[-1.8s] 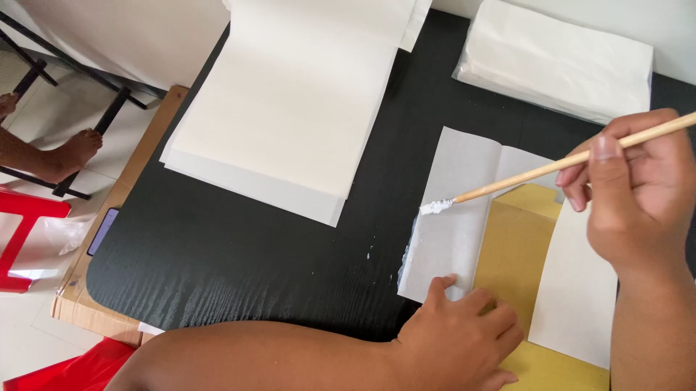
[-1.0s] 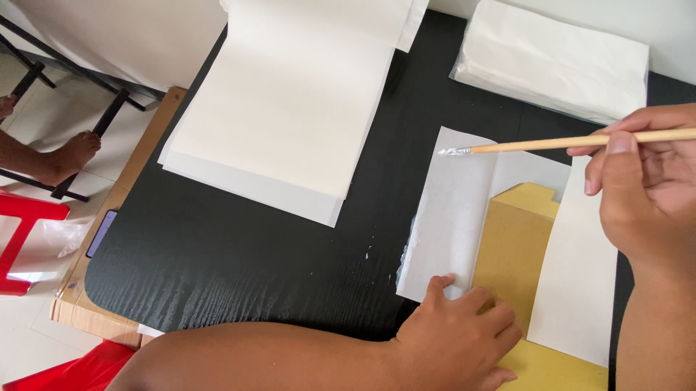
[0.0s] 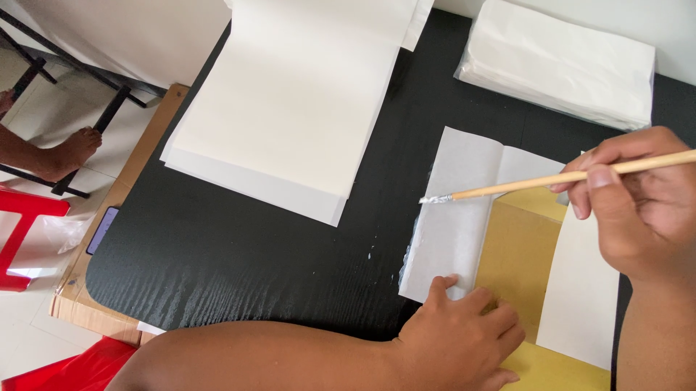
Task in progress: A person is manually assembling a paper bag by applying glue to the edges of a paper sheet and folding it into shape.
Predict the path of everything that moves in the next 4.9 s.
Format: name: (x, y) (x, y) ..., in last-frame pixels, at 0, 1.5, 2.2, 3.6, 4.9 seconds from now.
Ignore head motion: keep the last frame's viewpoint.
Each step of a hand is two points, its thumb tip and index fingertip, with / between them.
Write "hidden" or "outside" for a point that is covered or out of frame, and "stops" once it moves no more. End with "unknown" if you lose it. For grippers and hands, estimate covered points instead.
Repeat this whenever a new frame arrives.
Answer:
wooden glue brush: (565, 177) (575, 144) (577, 155) hidden outside
white paper sheet: (496, 223) (497, 225) (499, 226) (517, 240) (569, 261)
right hand: (598, 164)/(597, 166) (587, 136)/(583, 141) (628, 137)/(625, 141) unknown

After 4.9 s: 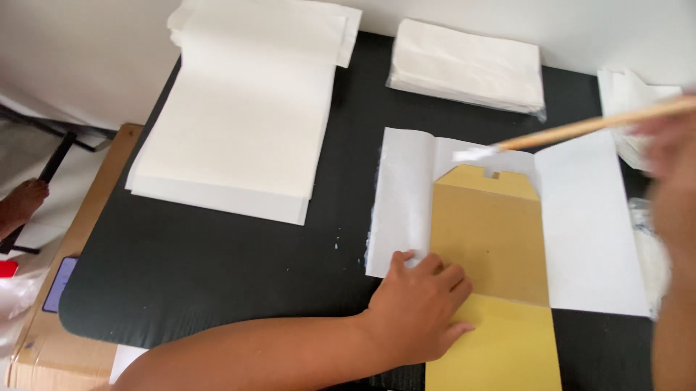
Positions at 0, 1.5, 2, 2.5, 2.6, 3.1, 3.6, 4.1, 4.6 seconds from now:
wooden glue brush: (593, 126) (460, 68) (456, 60) (458, 56) (463, 50) stops
white paper sheet: (495, 217) (460, 202) stops
right hand: (686, 117)/(652, 144) (459, 46)/(465, 56) (455, 37)/(462, 50) (461, 31)/(466, 43) (470, 26)/(474, 37) (471, 31)/(476, 40) stops

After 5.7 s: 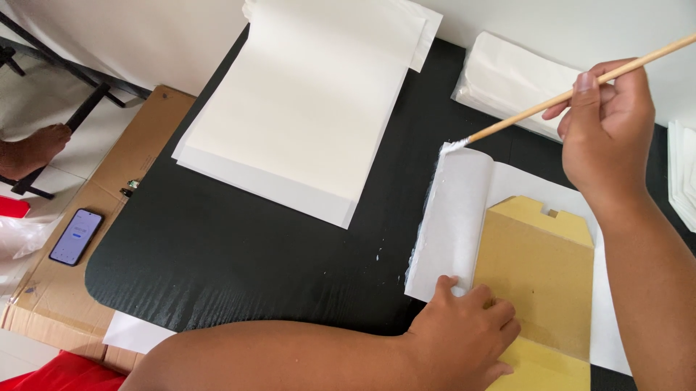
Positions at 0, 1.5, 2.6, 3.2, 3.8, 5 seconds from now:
wooden glue brush: (573, 92) (563, 123) (500, 192) (511, 191) outside outside
white paper sheet: (522, 239) (523, 240) (516, 241) (519, 244) (550, 259) (571, 271)
right hand: (586, 73)/(585, 82) (560, 106)/(558, 120) (501, 174)/(498, 187) (511, 178)/(507, 192) outside outside

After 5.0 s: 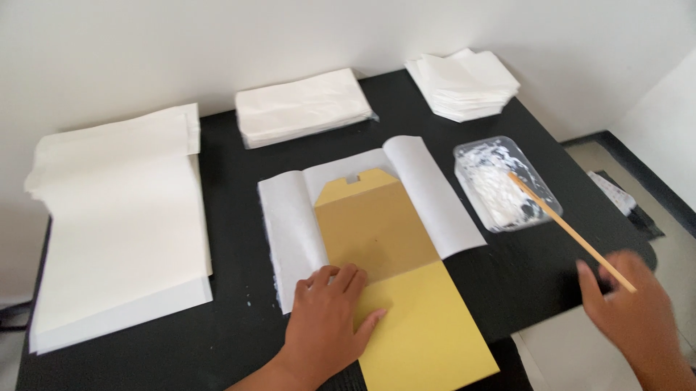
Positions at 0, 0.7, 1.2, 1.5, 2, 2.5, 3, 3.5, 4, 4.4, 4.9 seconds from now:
white paper sheet: (368, 215) (359, 217) (338, 225) (339, 223) (342, 217) (351, 223) (344, 225) (340, 226) (340, 230) (342, 231) (346, 226)
left hand: (383, 313)/(361, 280) (382, 312)/(357, 280) (380, 312)/(356, 285) (380, 310)/(355, 282) (397, 240)/(402, 209) (410, 191)/(398, 161) (398, 312)/(362, 296) (388, 333)/(346, 303) (379, 329)/(337, 299) (375, 333)/(345, 300) (370, 311)/(335, 286)
right hand: (582, 272)/(604, 280) (438, 279)/(446, 262) (394, 285)/(388, 259) (390, 289)/(380, 273) (394, 288)/(385, 275) (397, 289)/(387, 274) stops

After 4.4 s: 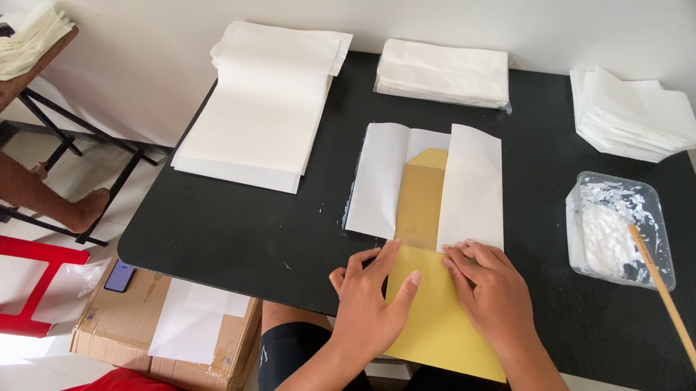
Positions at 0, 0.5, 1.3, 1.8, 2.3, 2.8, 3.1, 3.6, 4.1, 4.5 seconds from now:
white paper sheet: (427, 186) (433, 184) (452, 187) stops
left hand: (416, 277)/(401, 243) (419, 261)/(397, 229) (394, 231)/(392, 239) (400, 229)/(394, 182) (400, 231)/(407, 191) (404, 229)/(410, 193) (408, 230)/(417, 196) (415, 235)/(423, 233) (425, 244)/(430, 240) (430, 252)/(433, 244)
right hand: (450, 265)/(445, 248) (450, 265)/(445, 249) (450, 264)/(445, 244) (449, 263)/(445, 242) (448, 262)/(462, 226) (466, 220)/(473, 193) (460, 217)/(465, 191) (472, 211)/(464, 192) stops

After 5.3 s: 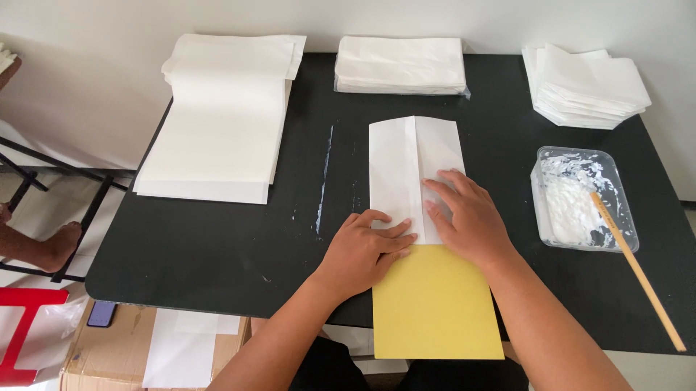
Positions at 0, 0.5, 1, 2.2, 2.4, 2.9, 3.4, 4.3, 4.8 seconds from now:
left hand: (408, 251)/(413, 240) (401, 252)/(410, 236) (400, 250)/(411, 230) (428, 152)/(438, 122) (425, 134)/(425, 102) (420, 156)/(415, 126) (419, 190)/(424, 156) (429, 232)/(425, 185) (433, 245)/(428, 189)
right hand: (430, 207)/(424, 186) (423, 214)/(433, 180) (424, 258)/(421, 229) (425, 254)/(419, 233) (427, 253)/(419, 234) (426, 253)/(419, 233) (426, 254)/(420, 232) (437, 209)/(438, 183) (416, 132)/(412, 122)

